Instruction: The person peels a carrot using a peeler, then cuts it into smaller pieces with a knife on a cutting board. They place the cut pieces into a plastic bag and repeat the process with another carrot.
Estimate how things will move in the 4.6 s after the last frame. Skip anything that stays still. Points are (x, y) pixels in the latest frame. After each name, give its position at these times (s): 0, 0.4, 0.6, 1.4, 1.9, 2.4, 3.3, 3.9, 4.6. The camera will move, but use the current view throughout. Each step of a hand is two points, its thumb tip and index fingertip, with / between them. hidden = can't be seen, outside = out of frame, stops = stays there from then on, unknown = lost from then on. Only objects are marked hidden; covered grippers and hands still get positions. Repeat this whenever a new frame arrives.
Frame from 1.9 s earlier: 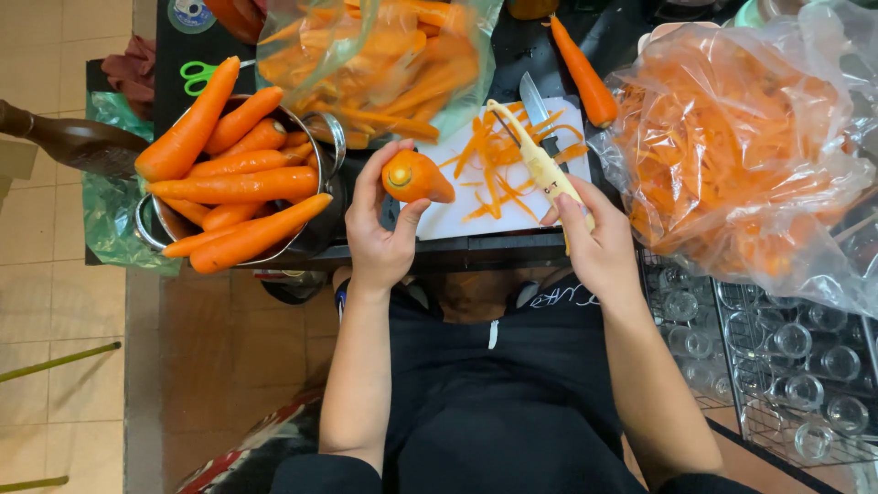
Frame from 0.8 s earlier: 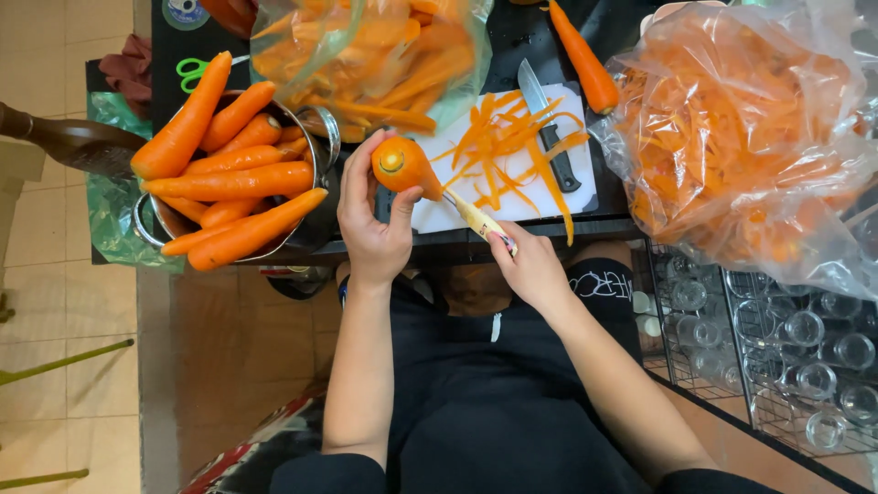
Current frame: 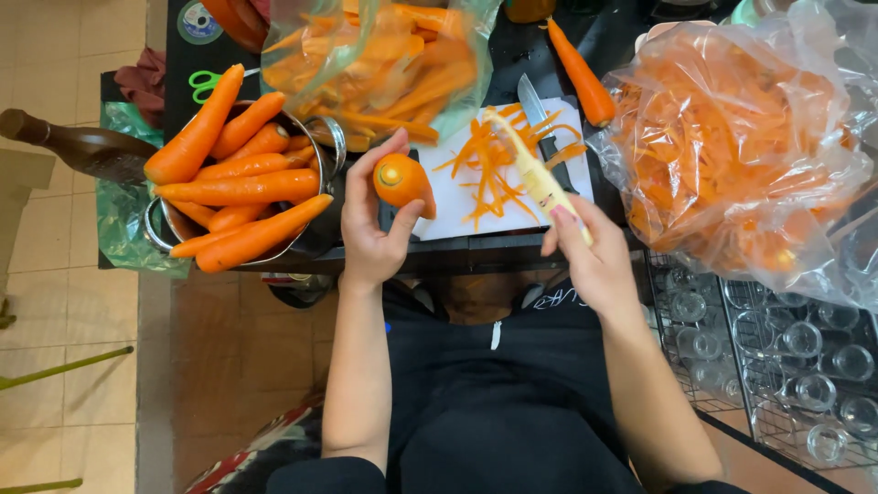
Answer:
peeled carrot: (403, 184) (405, 184) (404, 181) (380, 173) (403, 220) (412, 211) (426, 162) (411, 189) (411, 189)
cream vegetable peeler: (538, 176) (454, 205) (455, 201) (507, 210) (531, 218) (604, 170) (608, 160) stops
bunch of carrot peels: (499, 158) (499, 158) (499, 158) (499, 158) (499, 158) (499, 158) (499, 158) (534, 131) (507, 148)
left hand: (421, 198)/(382, 148) (418, 204)/(390, 153) (420, 202)/(390, 154) (382, 191)/(343, 139) (349, 172)/(373, 138) (433, 181)/(399, 148) (446, 174)/(410, 130) (492, 176)/(488, 141) (517, 208)/(470, 138)
right hand: (559, 215)/(556, 196) (489, 246)/(483, 220) (478, 247)/(482, 215) (520, 239)/(524, 211) (544, 249)/(553, 213) (605, 220)/(616, 196) (575, 335)/(554, 336) (670, 447)/(681, 453) (520, 207)/(534, 167)

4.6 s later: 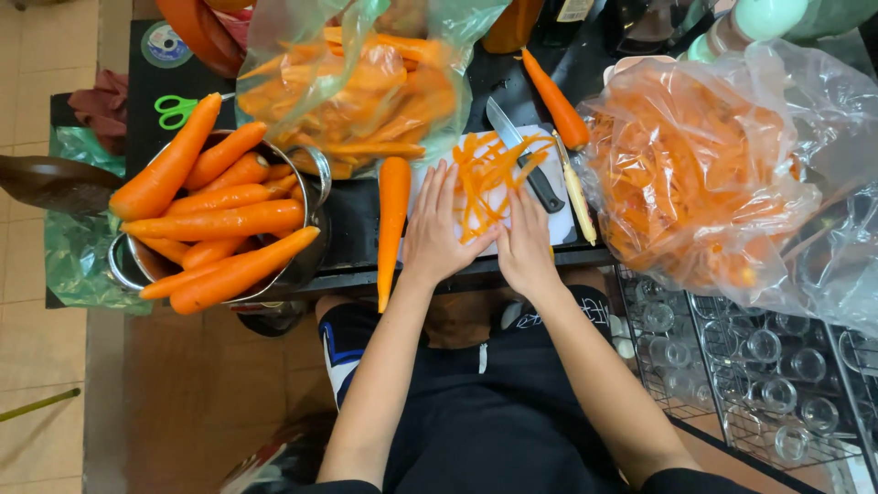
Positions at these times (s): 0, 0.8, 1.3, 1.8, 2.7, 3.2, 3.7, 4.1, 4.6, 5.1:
bunch of carrot peels: (490, 176) (476, 181) (469, 183) (487, 153) (473, 182) (468, 191) (484, 147) (517, 133) (678, 175) outside
left hand: (499, 233)/(451, 165) (476, 212)/(443, 162) (477, 211)/(448, 163) (473, 215)/(463, 173) (460, 205)/(453, 192) (456, 203)/(452, 190) (447, 203)/(444, 186) (451, 208)/(444, 181) (528, 197)/(529, 177) (760, 221)/(759, 145)
right hand: (501, 230)/(513, 191) (504, 220)/(461, 136) (487, 190)/(469, 155) (497, 138)/(498, 119) (488, 224)/(466, 147) (491, 205)/(468, 172) (499, 176)/(500, 140) (520, 150)/(526, 126) (654, 187)/(671, 148) outside

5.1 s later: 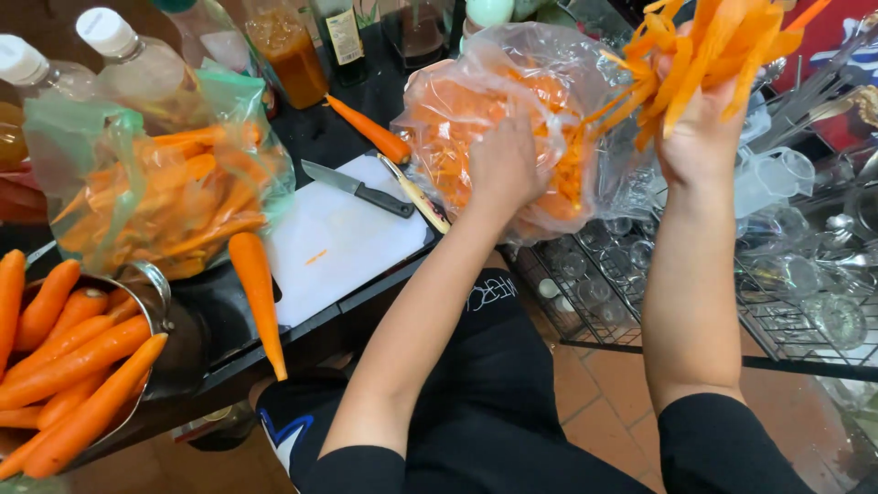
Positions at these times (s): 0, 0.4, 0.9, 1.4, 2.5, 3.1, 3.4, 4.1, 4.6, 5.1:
peeled carrot: (258, 295) (258, 295) (258, 295) (258, 295) (258, 295) (244, 293) (259, 305) (277, 255) (298, 251) (320, 223)
black-handled knife: (358, 189) (358, 189) (358, 189) (358, 189) (358, 189) (358, 189) (358, 189) (377, 224) (423, 235) (419, 248)
bunch of carrot peels: (707, 55) (589, 72) (509, 104) hidden hidden hidden hidden hidden hidden hidden
clear plastic bag of carrot peels: (510, 134) (493, 128) stops
left hand: (557, 159)/(525, 100) (391, 109)/(407, 111) (401, 126)/(411, 133) (312, 211)/(306, 198) (283, 347)/(262, 340) (258, 347)/(234, 339) (254, 346)/(233, 335) (292, 250)/(269, 237) (330, 246)/(287, 225) (340, 233)/(310, 208)
right hand: (662, 61)/(695, 34) (567, 86)/(587, 59) (509, 134)/(502, 77) (461, 217)/(449, 208) (359, 236)/(362, 228) (530, 133)/(521, 125) (382, 245)/(369, 230) (406, 257)/(397, 231) (455, 270)/(445, 250) (434, 282)/(426, 261)

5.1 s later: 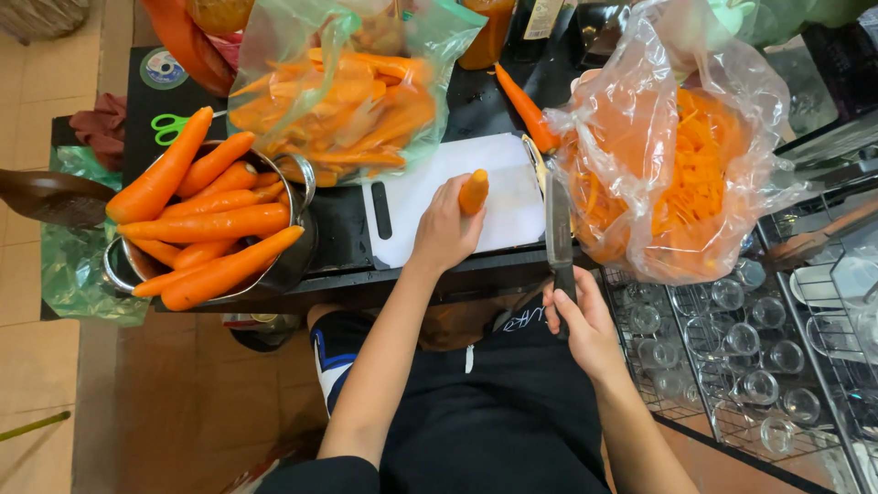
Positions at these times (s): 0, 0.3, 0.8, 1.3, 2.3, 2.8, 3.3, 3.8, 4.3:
peeled carrot: (472, 193) (477, 186) (475, 188) (477, 186) (490, 174) (492, 177) (481, 186) (453, 170) (469, 193)
black-handled knife: (561, 254) (541, 222) (500, 174) (499, 179) (501, 200) (488, 212) (496, 239) (500, 178) (555, 183)
left hand: (485, 210)/(471, 176) (487, 209)/(469, 174) (489, 212)/(469, 177) (484, 214)/(468, 173) (517, 153)/(498, 149) (520, 148)/(503, 145) (496, 147)/(490, 153) (427, 111)/(445, 122) (413, 117)/(434, 120)
right hand: (556, 292)/(554, 269) (539, 264)/(539, 242) (515, 228)/(526, 199) (509, 234)/(524, 216) (504, 237)/(519, 226) (494, 246)/(505, 235) (505, 273)/(516, 259) (475, 228)/(498, 200) (504, 225)/(536, 204)

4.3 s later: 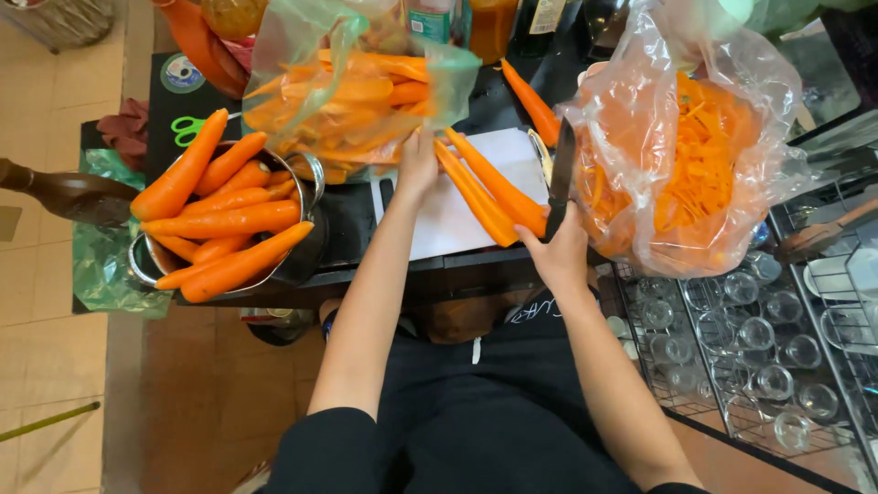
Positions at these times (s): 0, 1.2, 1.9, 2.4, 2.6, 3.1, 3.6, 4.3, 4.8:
peeled carrot: (476, 196) (496, 184) (495, 181) (495, 175) (497, 173) (501, 178) (493, 166) (493, 170) (499, 175)
carrot half: (502, 188) (529, 177) stops
black-handled knife: (560, 185) (533, 233) (517, 230) (517, 235) (518, 235) (521, 232) (520, 230) (515, 228) (527, 237)
left hand: (419, 122)/(440, 125) (504, 243)/(487, 178) (503, 243)/(486, 177) (502, 242)/(512, 194) (502, 238)/(514, 194) (506, 236)/(516, 196) (519, 225)/(528, 186) (513, 236)/(527, 188) (509, 242)/(533, 195)
right hand: (510, 227)/(541, 206) (530, 262)/(534, 262) (522, 269)/(537, 267) (518, 269)/(536, 258) (518, 268)/(535, 261) (526, 262)/(541, 254) (522, 251)/(537, 243) (523, 251)/(535, 244) (523, 258)/(529, 264)

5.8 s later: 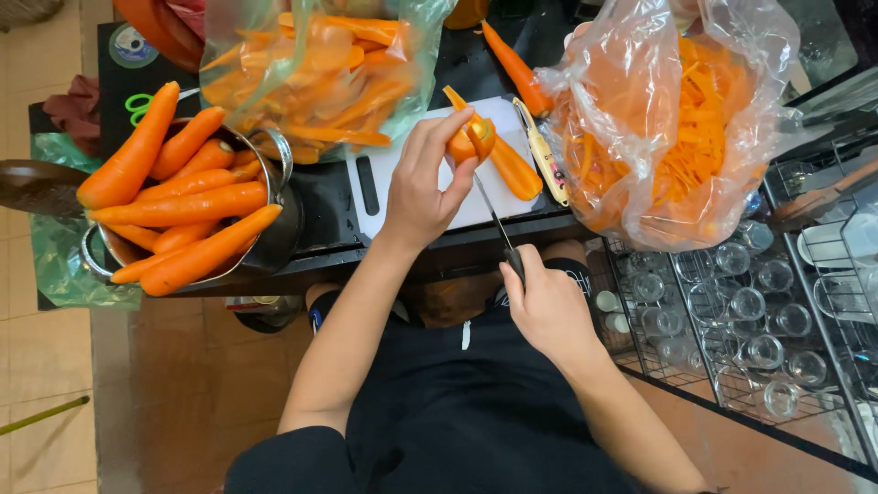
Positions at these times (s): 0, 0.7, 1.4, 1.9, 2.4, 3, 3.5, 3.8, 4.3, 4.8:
peeled carrot: (471, 140) (462, 122) (465, 116) (458, 118) (479, 126) (472, 123) (438, 154) (424, 179) stops
carrot half: (508, 161) (508, 161) (508, 161) (508, 161) (508, 161) (508, 161) (508, 161) (508, 161) (494, 148) (489, 161)
black-handled knife: (499, 231) (498, 208) (503, 201) (507, 210) (504, 205) (485, 193) (493, 229) (541, 210) (513, 161) (526, 208)
left hand: (473, 159)/(463, 114) (477, 133)/(470, 93) (480, 123)/(470, 80) (475, 120)/(465, 77) (498, 139)/(493, 97) (493, 135)/(487, 92) (449, 177)/(451, 152) (428, 245)/(442, 227) (472, 263)/(478, 236) (507, 230)/(489, 187)
right hand: (503, 266)/(515, 261) (504, 240)/(525, 233) (507, 234)/(526, 227) (509, 244)/(515, 234) (501, 229)/(511, 225) (485, 212)/(500, 213) (495, 260)/(505, 265) (528, 245)/(534, 250) (499, 201)/(519, 174) (528, 232)/(531, 227)

